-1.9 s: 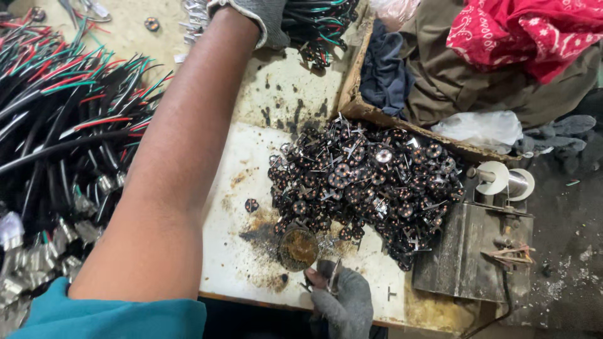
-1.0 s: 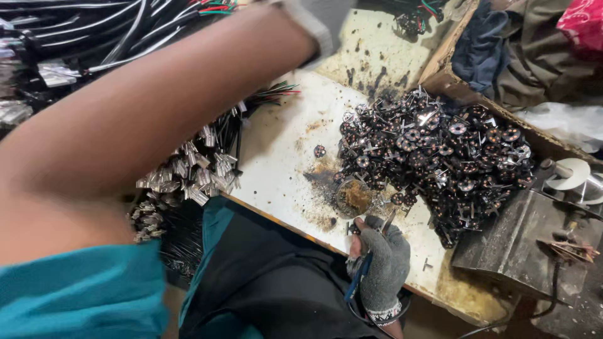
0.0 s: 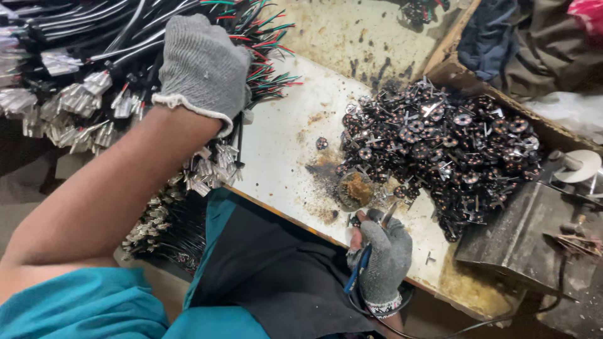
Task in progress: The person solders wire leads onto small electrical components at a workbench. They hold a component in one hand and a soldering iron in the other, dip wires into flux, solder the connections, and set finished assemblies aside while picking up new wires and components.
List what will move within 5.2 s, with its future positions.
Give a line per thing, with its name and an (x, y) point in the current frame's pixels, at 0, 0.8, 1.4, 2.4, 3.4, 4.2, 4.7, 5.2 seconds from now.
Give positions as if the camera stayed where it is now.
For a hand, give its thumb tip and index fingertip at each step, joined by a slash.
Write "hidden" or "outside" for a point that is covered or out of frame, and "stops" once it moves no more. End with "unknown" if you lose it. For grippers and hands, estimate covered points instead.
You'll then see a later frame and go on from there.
small bunch of black cables: hidden (287, 93) (293, 126) (293, 126) (293, 126) hidden hidden hidden
black cable with red and green leads: hidden (202, 77) (243, 76) (286, 74) (299, 124) hidden hidden hidden
large bunch of black cables: hidden hidden hidden hidden (196, 47) (248, 95) (277, 104) (280, 96)
left hand: (244, 85)/(235, 65) (267, 149)/(264, 139) (265, 137)/(271, 123) (255, 95)/(248, 82) (212, 78)/(148, 28) (287, 122)/(289, 90) (311, 137)/(307, 125) (317, 130)/(310, 118)
right hand: (355, 228)/(361, 214) (354, 227)/(360, 214) (354, 228)/(361, 219) (355, 228)/(362, 215) (355, 229)/(361, 219) (354, 228)/(363, 223) (344, 237)/(358, 224) (346, 238)/(360, 225)

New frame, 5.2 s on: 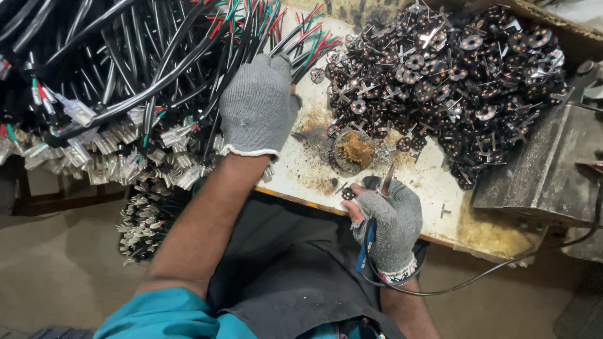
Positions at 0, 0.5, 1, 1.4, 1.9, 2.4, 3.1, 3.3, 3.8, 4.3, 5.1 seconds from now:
blue-handled soldering iron: (374, 217) (381, 224) (413, 260) (393, 252) (410, 266) (408, 243) (405, 225) (405, 224) (410, 230) (409, 231) (405, 232)
black cable with red and green leads: hidden (162, 248) (323, 241) (323, 238) (318, 242) (322, 228) (321, 217) (321, 215) (324, 213) (329, 213) (321, 219)
large bunch of black cables: (240, 57) (255, 126) stops
left hand: (291, 90)/(280, 77) (269, 260)/(262, 234) (312, 254)/(322, 239) (325, 249)/(330, 234) (335, 251)/(334, 241) (336, 233)/(333, 220) (336, 223)/(334, 214) (337, 220)/(335, 212) (336, 222)/(334, 212) (332, 223)/(339, 213) (338, 231)/(340, 215)
right hand: (343, 205)/(356, 188) (346, 208)/(363, 188) (355, 246)/(361, 237) (348, 232)/(356, 233) (350, 252)/(355, 249) (356, 233)/(361, 227) (353, 222)/(361, 216) (352, 224)/(362, 216) (357, 225)/(365, 222) (353, 224)/(362, 221) (354, 229)/(361, 224)

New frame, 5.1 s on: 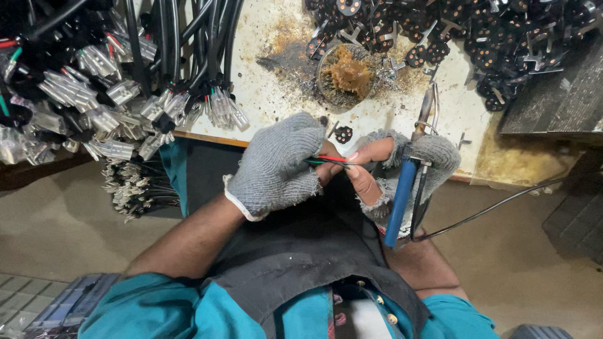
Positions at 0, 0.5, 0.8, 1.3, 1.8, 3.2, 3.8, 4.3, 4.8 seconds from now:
blue-handled soldering iron: (411, 165) (424, 148) (388, 167) (404, 174) (386, 207) (379, 205) (382, 206) (373, 210) (375, 207)
black cable with red and green leads: (310, 160) (293, 106) (296, 104) (309, 146) (320, 146) (329, 145) stops
left hand: (332, 172)/(332, 154) (318, 114)/(304, 106) (323, 109)/(314, 100) (321, 153)/(319, 143) (325, 152)/(319, 141) (331, 157)/(324, 141) (333, 160)/(327, 139) stops
right hand: (350, 167)/(359, 161) (369, 138)/(400, 137) (351, 149)/(359, 142) (353, 182)/(363, 155) (361, 195)/(366, 181) (361, 193)/(364, 184) (360, 196)/(363, 182) (351, 189)/(361, 207) (358, 190)/(362, 194)

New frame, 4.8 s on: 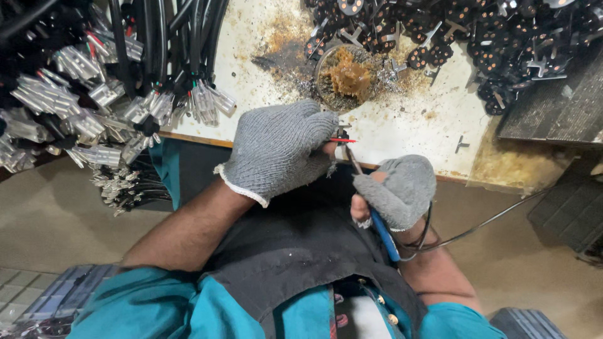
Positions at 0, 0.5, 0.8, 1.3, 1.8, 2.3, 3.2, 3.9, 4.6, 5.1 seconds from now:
blue-handled soldering iron: (370, 204) (410, 166) (406, 152) (405, 149) (423, 158) (413, 163) (416, 149) (405, 163) (381, 156) (376, 159)
black cable with red and green leads: (328, 140) (329, 137) (330, 141) (331, 141) (315, 153) (312, 160) (282, 93) (273, 140) (310, 176) (315, 139)
round black component with copper contacts: (341, 135) (341, 135) (341, 135) (341, 135) (329, 125) (317, 115) (294, 34) (309, 118) (344, 157) (330, 136)
left hand: (329, 157)/(325, 136) (329, 145)/(325, 131) (330, 159)/(329, 135) (332, 150)/(329, 133) (335, 160)/(337, 140) (335, 158)/(320, 154) (318, 94)/(301, 92) (299, 163)/(286, 155) (321, 192)/(315, 173) (314, 159)/(309, 143)
right hand: (353, 187)/(358, 191) (385, 154)/(414, 127) (361, 150)/(403, 125) (357, 141)/(398, 131) (362, 152)/(389, 142) (357, 159)/(370, 154) (359, 133)/(367, 134) (349, 139)/(366, 125) (347, 148)/(346, 135) (334, 153)/(345, 132)

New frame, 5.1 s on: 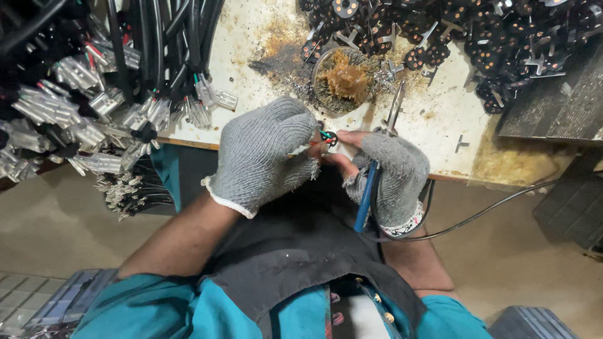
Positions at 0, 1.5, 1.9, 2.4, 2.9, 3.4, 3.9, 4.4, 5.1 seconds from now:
blue-handled soldering iron: (376, 160) (364, 200) (363, 199) (373, 199) (362, 199) (367, 197) (509, 92) (419, 153) (396, 140)
round black component with copper contacts: hidden hidden hidden hidden hidden hidden hidden (391, 112) (373, 116)
left hand: (314, 161)/(308, 145) (324, 150)/(315, 138) (326, 151)/(317, 135) (324, 145)/(317, 132) (326, 146)/(317, 133) (327, 141)/(317, 128) stops
right hand: (333, 155)/(344, 134) (348, 191)/(351, 180) (348, 186)/(356, 192) (352, 191)/(360, 175) (347, 191)/(348, 186) (349, 187)/(356, 176) (450, 66)/(514, 48) (390, 120)/(404, 126) (368, 121)/(380, 115)

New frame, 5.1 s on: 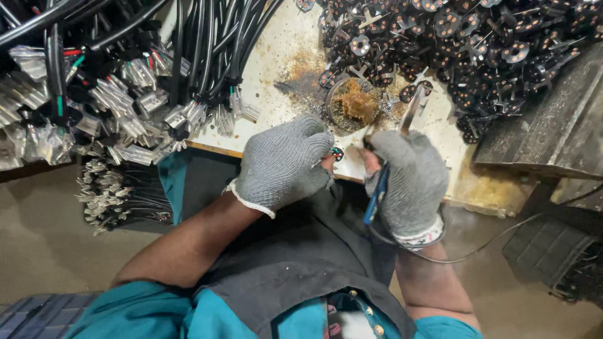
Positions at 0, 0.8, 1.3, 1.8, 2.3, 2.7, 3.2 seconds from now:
blue-handled soldering iron: (388, 165) (368, 185) (382, 174) (414, 173) (373, 165) (364, 174) (371, 175)
black cable with red and green leads: (322, 157) (320, 151) (319, 159) (293, 168) hidden hidden hidden
round black component with copper contacts: (336, 153) (334, 148) (341, 156) (353, 148) hidden hidden hidden
round black component with copper contacts: (369, 143) (350, 147) (350, 145) (349, 143) (348, 141) (343, 151) (346, 150)
left hand: (328, 159)/(324, 149) (327, 155)/(320, 146) (326, 164)/(320, 154) (281, 183)/(276, 165) unknown
right hand: (365, 147)/(376, 143) (356, 152)/(354, 162) (332, 166)/(345, 140) (353, 171)/(411, 152) (355, 142)/(354, 130) (346, 160)/(344, 147) (340, 159)/(353, 144)

